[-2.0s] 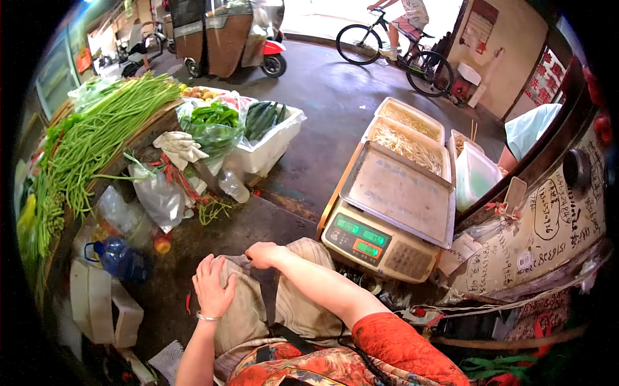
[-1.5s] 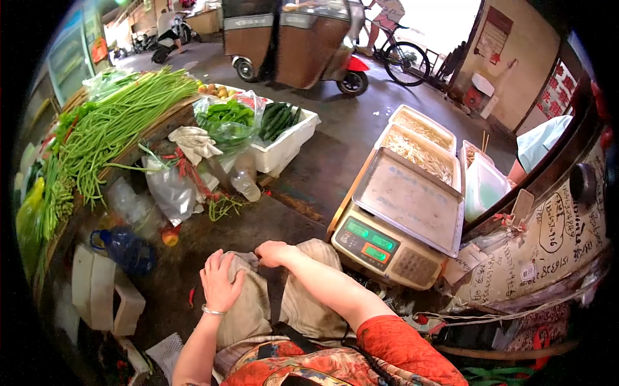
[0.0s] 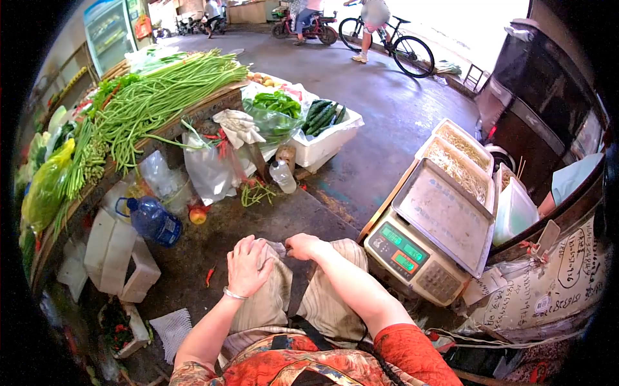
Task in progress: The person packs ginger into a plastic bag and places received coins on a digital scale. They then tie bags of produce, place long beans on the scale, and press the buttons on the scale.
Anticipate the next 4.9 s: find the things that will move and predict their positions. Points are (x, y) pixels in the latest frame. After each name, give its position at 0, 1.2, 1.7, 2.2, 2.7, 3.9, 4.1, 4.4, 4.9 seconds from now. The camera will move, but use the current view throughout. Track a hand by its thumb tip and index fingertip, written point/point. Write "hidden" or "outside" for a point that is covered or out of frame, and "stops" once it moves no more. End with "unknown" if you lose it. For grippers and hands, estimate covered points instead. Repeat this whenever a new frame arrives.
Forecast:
right hand: (289, 256)/(289, 249) (291, 255)/(289, 249) (292, 254)/(289, 249) (293, 254)/(289, 249) (291, 255)/(292, 250) (356, 264)/(357, 250) (404, 291)/(411, 276) (420, 298)/(432, 283) (377, 304)/(380, 290)

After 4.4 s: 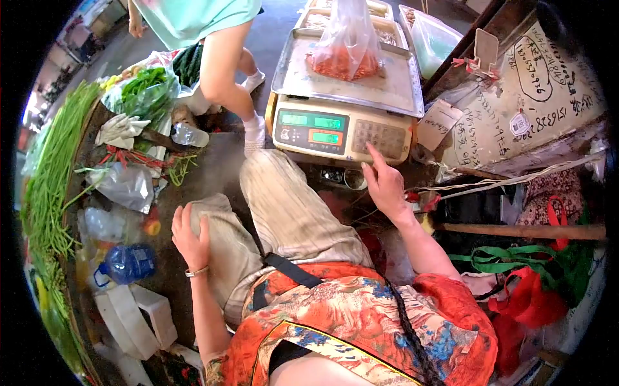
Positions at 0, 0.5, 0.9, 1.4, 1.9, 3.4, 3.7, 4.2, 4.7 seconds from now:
left hand: (201, 218)/(188, 205) (204, 218)/(190, 204) (208, 221)/(192, 205) (209, 216)/(194, 202) (202, 221)/(188, 207) (187, 229)/(176, 219) (186, 233)/(173, 222) (176, 271)/(153, 261) (191, 292)/(164, 285)
right hand: (364, 166)/(369, 145) (314, 199)/(308, 183) (290, 220)/(281, 215) (291, 212)/(283, 207) (285, 211)/(279, 207) (289, 209)/(281, 206) (287, 210)/(280, 207) (292, 209)/(283, 206) (285, 208)/(277, 205)

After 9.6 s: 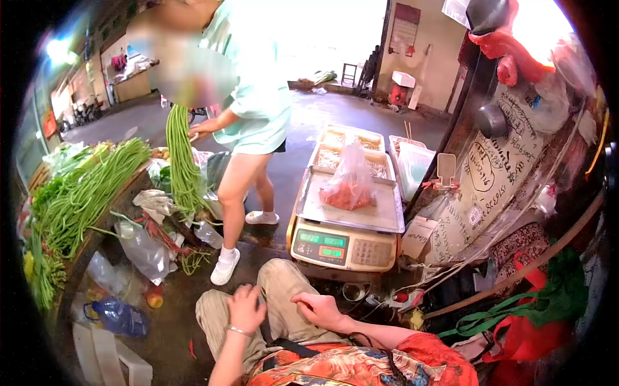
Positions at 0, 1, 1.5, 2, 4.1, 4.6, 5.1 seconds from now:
left hand: (261, 307)/(254, 286) (273, 319)/(270, 307) stops
right hand: (300, 303)/(294, 297) (371, 183)/(374, 183) (424, 102)/(427, 88) (457, 50)/(459, 30) unknown

